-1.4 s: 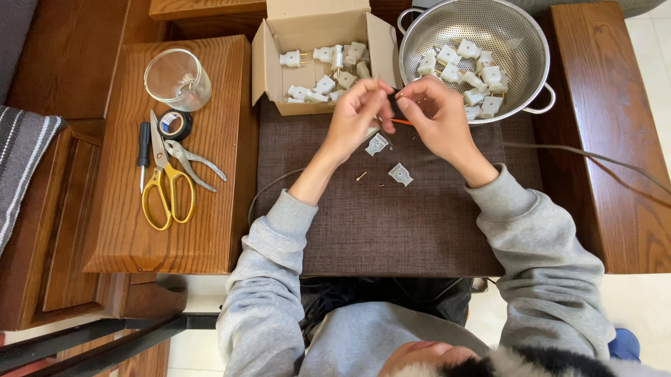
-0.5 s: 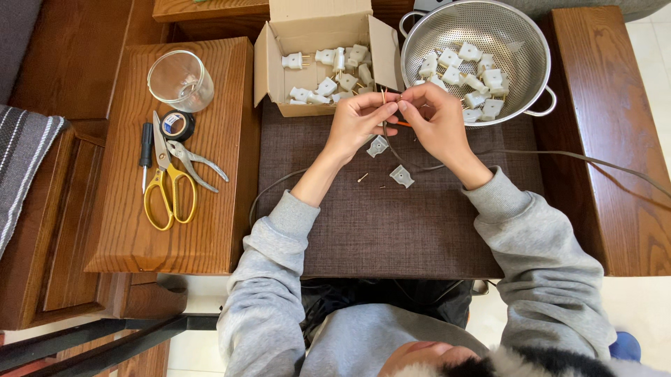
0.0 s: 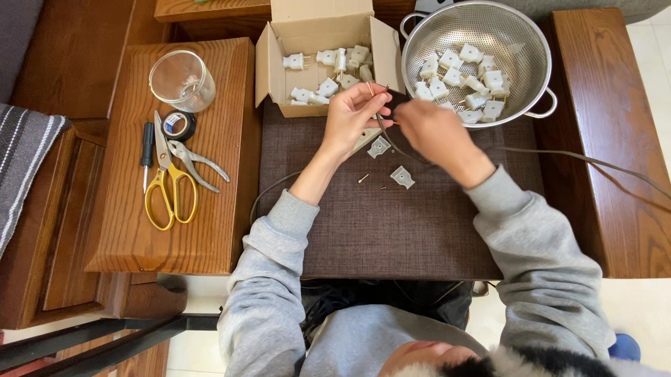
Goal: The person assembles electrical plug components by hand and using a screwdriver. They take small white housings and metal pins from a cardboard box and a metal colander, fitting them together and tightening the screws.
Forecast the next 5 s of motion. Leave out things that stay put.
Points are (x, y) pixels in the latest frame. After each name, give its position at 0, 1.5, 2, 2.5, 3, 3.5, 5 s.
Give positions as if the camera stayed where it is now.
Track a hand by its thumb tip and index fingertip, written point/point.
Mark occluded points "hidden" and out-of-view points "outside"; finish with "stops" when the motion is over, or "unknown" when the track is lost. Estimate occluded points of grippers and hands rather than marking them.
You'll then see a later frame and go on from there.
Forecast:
orange screwdriver: hidden (403, 114) (418, 95) (421, 92) (422, 94) (422, 90) (422, 88)
brass plug pin: (371, 90) (367, 88) (351, 79) stops
left hand: (385, 96)/(385, 90) (381, 93)/(380, 86) (365, 80)/(367, 74) (363, 83)/(367, 74) (366, 85)/(369, 80) (367, 87)/(366, 87) (367, 84)/(368, 79)
right hand: (403, 117)/(400, 112) (397, 114)/(392, 104) (415, 97)/(420, 88) (430, 84)/(432, 93) (421, 90)/(425, 90) (429, 86)/(433, 91) (431, 90)/(440, 81)

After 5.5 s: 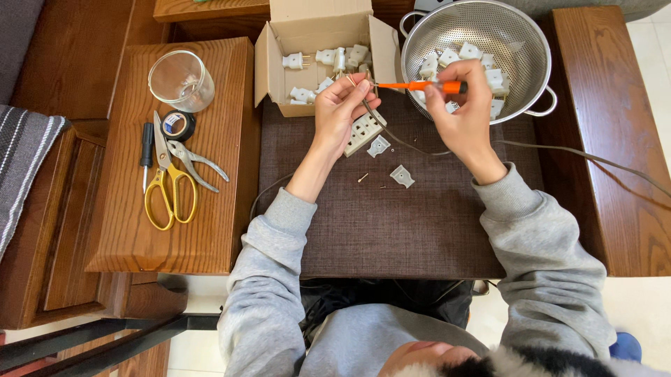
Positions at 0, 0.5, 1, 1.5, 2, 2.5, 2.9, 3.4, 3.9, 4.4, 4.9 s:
orange screwdriver: (423, 86) (422, 87) (412, 111) (405, 117) (410, 115) (414, 111) (413, 111) (423, 108) stops
grey electrical cord: (517, 143) (518, 141) (519, 141) (519, 142) (524, 138) (529, 138) (529, 139) (529, 137) (530, 124) stops
brass plug pin: (351, 81) (355, 81) (361, 85) (367, 84) (374, 82) (379, 83) (380, 84) (379, 84) (383, 86) (385, 93) (389, 91)
left hand: (367, 85)/(368, 78) (370, 87)/(376, 88) (376, 88)/(381, 79) (359, 77)/(363, 66) (371, 85)/(374, 76) (380, 88)/(381, 77) (380, 87)/(382, 77) (379, 89)/(381, 76) (385, 93)/(386, 80) (389, 100)/(389, 90) (391, 99)/(391, 88)
right hand: (430, 86)/(443, 80) (427, 87)/(439, 81) (391, 114)/(395, 103) (395, 122)/(390, 105) (399, 116)/(394, 112) (398, 109)/(397, 111) (397, 108)/(397, 109) (404, 103)/(395, 105) (406, 103)/(399, 99) stops

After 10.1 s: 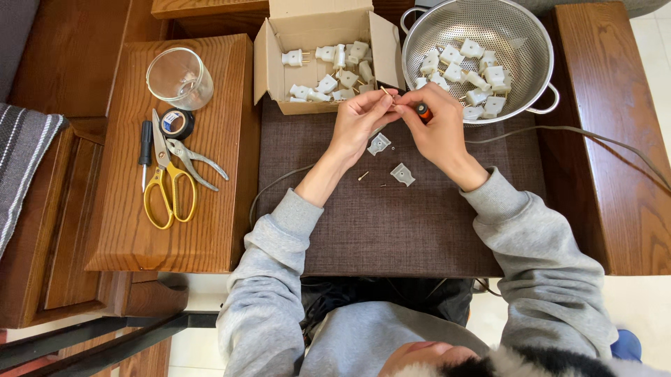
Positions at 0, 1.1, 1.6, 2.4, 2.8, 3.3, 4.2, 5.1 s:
orange screwdriver: (424, 112) (434, 105) (449, 74) (434, 84) (431, 89) (431, 90) (431, 83) (431, 85)
grey electrical cord: (533, 127) (529, 133) (526, 137) stops
brass plug pin: (385, 92) (376, 87) stops
left hand: (392, 95)/(397, 90) (384, 92)/(389, 86) (376, 88)/(381, 84) (378, 91)/(385, 87) (379, 92)/(385, 89) (381, 95)/(388, 93) (377, 91)/(383, 88) (378, 91)/(384, 89)
right hand: (400, 105)/(399, 102) (420, 93)/(419, 92) (484, 56)/(466, 67) (451, 73)/(447, 77) (439, 81)/(444, 79) (436, 82)/(445, 84) (441, 77)/(448, 67) (445, 70)/(451, 78)

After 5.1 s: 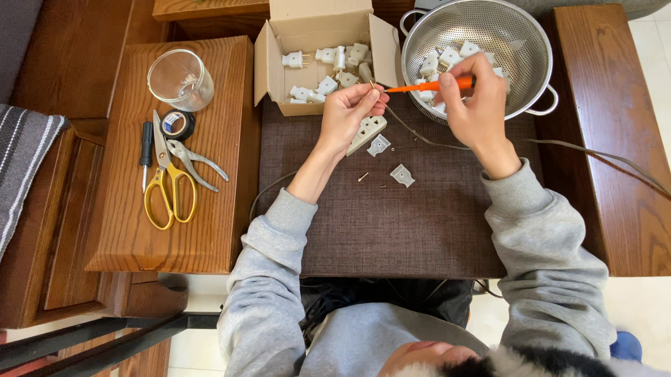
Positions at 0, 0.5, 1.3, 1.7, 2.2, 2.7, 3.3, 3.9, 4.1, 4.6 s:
orange screwdriver: (431, 86) (427, 85) (427, 84) (427, 88) (427, 89) (426, 90) (416, 93) (408, 108) (416, 101) (424, 90)
left hand: (378, 92)/(384, 90) (375, 90)/(380, 86) (373, 89)/(379, 85) (375, 90)/(379, 86) (374, 91)/(379, 86) (374, 90)/(378, 86) (364, 80)/(371, 78) (389, 97)/(387, 85) (394, 101)/(389, 84) (396, 104)/(396, 87)
right hand: (445, 71)/(451, 80) (427, 88)/(439, 80) (427, 85)/(442, 83) (427, 91)/(437, 86) (424, 91)/(437, 89) (424, 93)/(434, 89) (414, 97)/(413, 83) (398, 115)/(398, 106) (406, 105)/(404, 103) (413, 95)/(410, 95)

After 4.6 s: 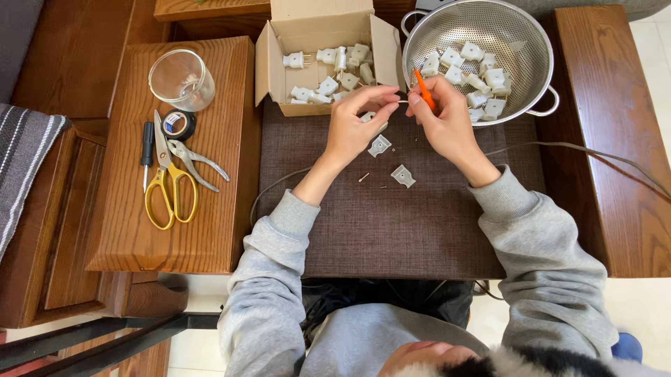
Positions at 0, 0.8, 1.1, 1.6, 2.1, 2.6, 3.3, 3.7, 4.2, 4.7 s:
orange screwdriver: (425, 91) (413, 96) (414, 98) (415, 100) (426, 86) (424, 88) (422, 91) (416, 98) (415, 99) (410, 103)
brass plug pin: (364, 177) (364, 177) (364, 177) (364, 177) hidden hidden (380, 87) (389, 93) (392, 94) (395, 101)
left hand: (397, 104)/(397, 88) (393, 100)/(390, 85) (394, 102)/(391, 89) (396, 104)/(393, 91) (356, 182)/(362, 159) (362, 170)/(366, 172) (381, 92)/(386, 83) (389, 96)/(391, 85) (393, 97)/(394, 87) (395, 102)/(396, 91)
right hand: (414, 96)/(411, 95) (403, 104)/(406, 101) (405, 105)/(407, 104) (406, 106)/(408, 106) (416, 90)/(421, 101) (414, 92)/(419, 103) (412, 96)/(416, 99) (410, 101)/(409, 98) (408, 103)/(408, 100) (401, 107)/(401, 103)

